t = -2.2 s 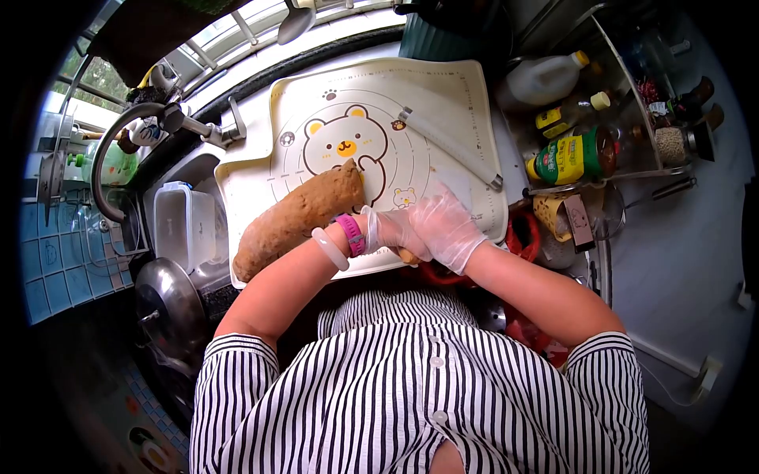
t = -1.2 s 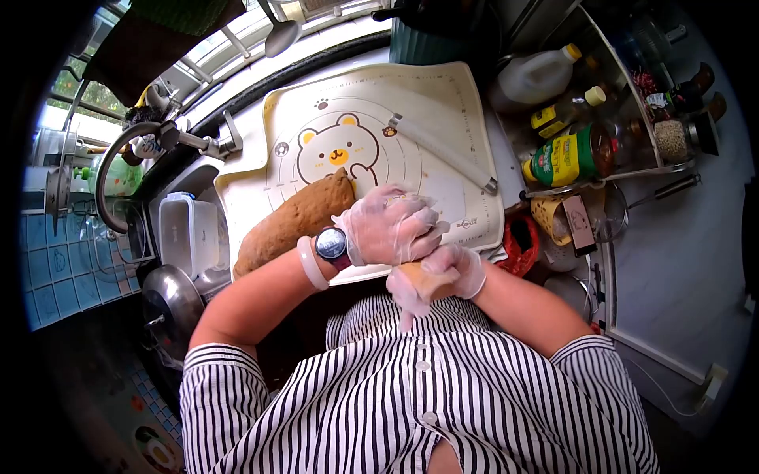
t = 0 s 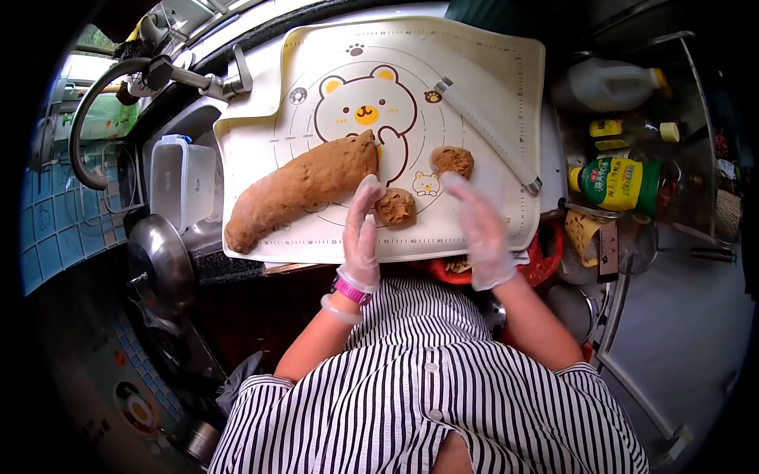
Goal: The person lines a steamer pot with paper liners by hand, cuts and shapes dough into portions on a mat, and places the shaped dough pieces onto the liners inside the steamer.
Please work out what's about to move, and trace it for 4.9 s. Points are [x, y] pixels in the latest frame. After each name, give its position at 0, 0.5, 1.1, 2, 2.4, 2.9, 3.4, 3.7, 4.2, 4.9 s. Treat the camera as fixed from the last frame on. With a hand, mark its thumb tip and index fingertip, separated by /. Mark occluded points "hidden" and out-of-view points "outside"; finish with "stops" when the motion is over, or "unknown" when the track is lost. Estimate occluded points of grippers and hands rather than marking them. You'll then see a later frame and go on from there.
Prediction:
small brown dough ball: [453, 162] [453, 162] [453, 162] [453, 162] [453, 162] [445, 153] [455, 157] [448, 167] [452, 160] [435, 150]
white plastic dough scraper: [488, 189] [488, 189] [488, 189] [488, 189] [488, 189] [488, 189] [488, 189] [488, 179] [488, 189] [476, 159]
left hand: [382, 221]/[373, 182] [387, 211]/[384, 184] [376, 208]/[376, 177] [378, 205]/[382, 173] [386, 207]/[395, 182] [411, 126]/[431, 125] [463, 178]/[473, 147] [450, 181]/[458, 150] [452, 180]/[456, 137] [436, 176]/[437, 121]
right hand: [460, 211]/[454, 180] [444, 173]/[415, 154] [449, 206]/[441, 174] [449, 189]/[430, 163] [467, 205]/[464, 170] [482, 143]/[464, 127] [479, 191]/[511, 157] [469, 195]/[514, 165] [477, 188]/[475, 183] [463, 163]/[459, 163]

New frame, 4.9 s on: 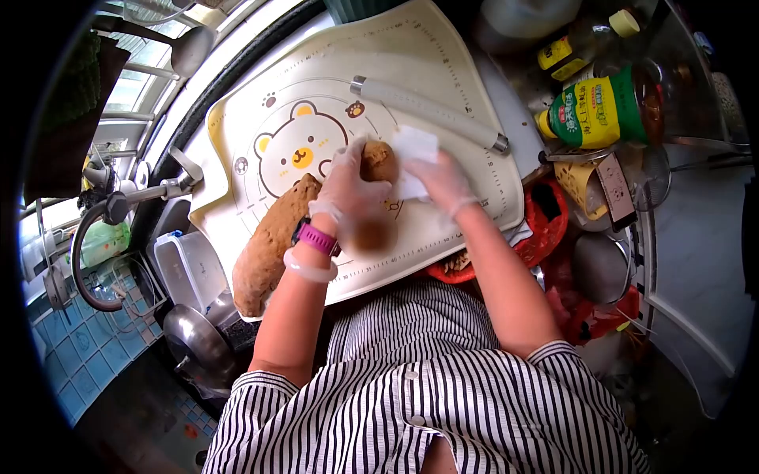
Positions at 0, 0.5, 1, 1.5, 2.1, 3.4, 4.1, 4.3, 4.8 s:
white plastic dough scraper: [415, 158] [432, 163] [441, 174] [429, 189] [405, 162] [419, 168] [441, 177] [418, 162] [475, 180]
left hand: [385, 191]/[366, 133] [369, 182]/[350, 129] [364, 180]/[348, 126] [363, 179]/[354, 126] [367, 191]/[369, 138] [365, 185]/[372, 140] [364, 182]/[361, 138] [371, 190]/[376, 142] [378, 189]/[379, 129]
right hand: [406, 166]/[408, 164] [420, 166]/[416, 163] [427, 171]/[422, 167] [421, 182]/[418, 177] [400, 167]/[399, 163] [406, 171]/[406, 167] [432, 171]/[428, 164] [411, 162]/[412, 159] [472, 183]/[480, 172]

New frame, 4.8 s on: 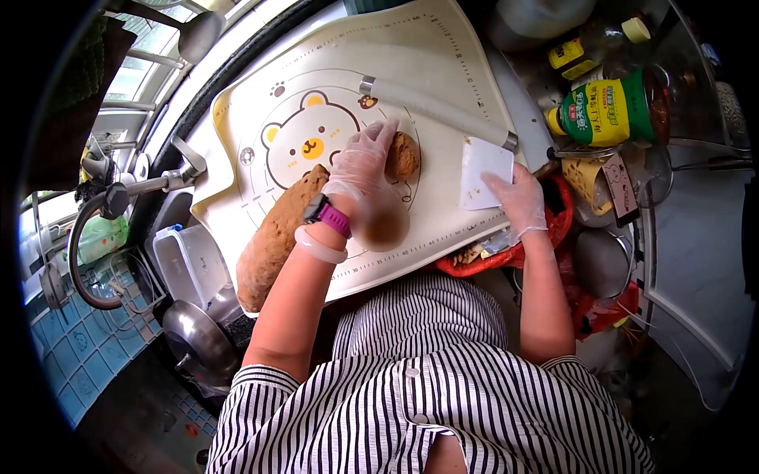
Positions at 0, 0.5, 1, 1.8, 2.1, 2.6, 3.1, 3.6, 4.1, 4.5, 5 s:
small brown dough ball: [402, 156] [403, 160] [385, 220] [367, 363] [388, 381] [388, 448] outside outside outside outside outside
small brown dough ball: [383, 226] [383, 226] [379, 230] [373, 237] [377, 238] [387, 212] [327, 405] outside outside outside outside
left hand: [391, 181]/[393, 121] [400, 180]/[400, 134] [297, 206]/[340, 164] [334, 348]/[349, 311] [357, 370]/[365, 334] [366, 454]/[359, 426] outside outside outside outside outside
right hand: [484, 177]/[490, 166] [432, 184]/[437, 154] [407, 251]/[383, 181] [386, 267]/[347, 219] [384, 262]/[357, 234] [382, 239]/[377, 228] [371, 230]/[367, 197] [329, 440]/[316, 419] outside outside outside

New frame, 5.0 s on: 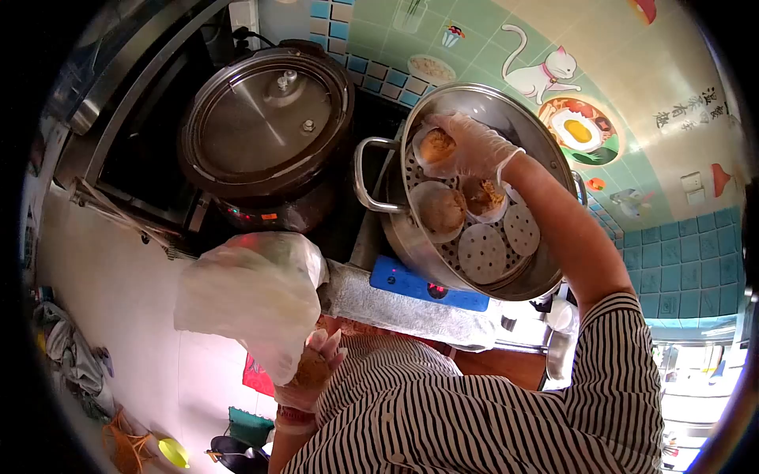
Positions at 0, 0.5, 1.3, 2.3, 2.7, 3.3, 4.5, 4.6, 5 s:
small brown dough ball: [308, 370] [340, 375] [456, 327] [515, 274] [520, 248] [491, 137] [490, 147] stops
left hand: [274, 347]/[305, 325] [314, 346]/[339, 318] [375, 249]/[474, 218] [519, 295]/[476, 174] [478, 438]/[299, 225] [395, 297]/[351, 192] [472, 354]/[483, 323] [499, 367]/[504, 351] [523, 452]/[541, 446]
right hand: [433, 167]/[429, 123] [424, 149]/[437, 113] [471, 372]/[452, 268] [507, 352]/[465, 248] [542, 276]/[474, 208] [493, 153]/[477, 128] [600, 211]/[602, 191] [598, 278]/[600, 267] [469, 438]/[469, 430]

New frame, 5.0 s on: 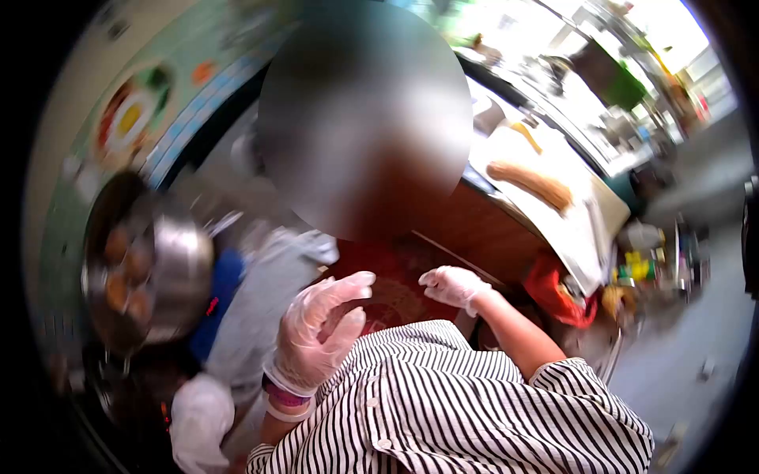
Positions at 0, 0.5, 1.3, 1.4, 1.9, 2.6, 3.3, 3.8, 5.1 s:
long brown dough log: [533, 182] [533, 182] [535, 185] [538, 183] [543, 180] [532, 189] [589, 179] [561, 199] [590, 190]
left hand: [361, 315]/[364, 287] [550, 223]/[557, 184] [548, 201]/[559, 181] [551, 199]/[562, 179] [558, 191]/[555, 175] [525, 186]/[534, 164] [575, 147]/[591, 139] [540, 182]/[556, 160] [611, 167]/[616, 173]
right hand: [430, 290]/[424, 283] [562, 288]/[562, 280] [558, 217]/[568, 194] [559, 214]/[570, 191] [565, 194]/[564, 185] [559, 201]/[558, 196] [625, 187]/[608, 184] [575, 235]/[591, 215] [603, 197]/[583, 198]

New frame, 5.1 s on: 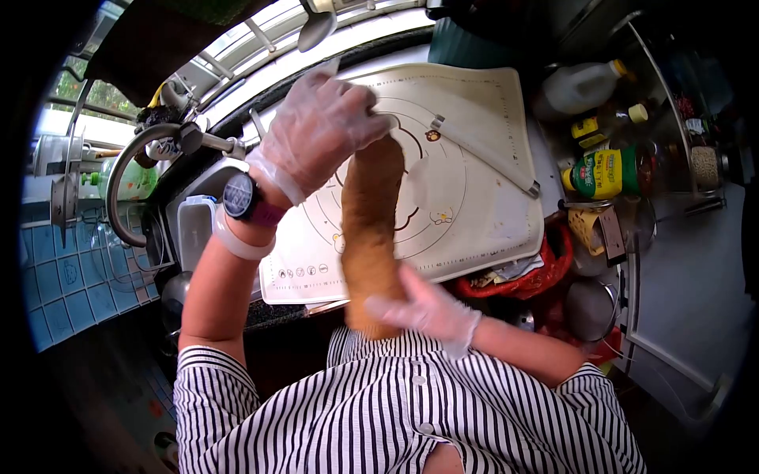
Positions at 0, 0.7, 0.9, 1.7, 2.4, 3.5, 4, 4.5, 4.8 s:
long brown dough log: [371, 225] [377, 214] [348, 183] [376, 224] [384, 220] [377, 221] [376, 222] [362, 229] [354, 231]
white plastic dough scraper: [504, 219] [504, 219] [504, 219] [504, 219] [504, 219] [442, 199] [426, 178] [524, 212] [507, 217]
left hand: [361, 130]/[387, 122] [349, 247]/[341, 198] [323, 187]/[316, 161] [373, 229]/[362, 198] [413, 235]/[394, 187] [434, 217]/[419, 183] [413, 206]/[410, 189] [426, 236]/[407, 173] [452, 210]/[443, 168]
right hand: [367, 308]/[371, 259] [415, 214]/[407, 174] [396, 161]/[393, 141] [378, 212]/[385, 180] [408, 216]/[405, 178] [445, 210]/[454, 211] [425, 183]/[430, 183] [523, 210]/[528, 200] [509, 215]/[523, 201]

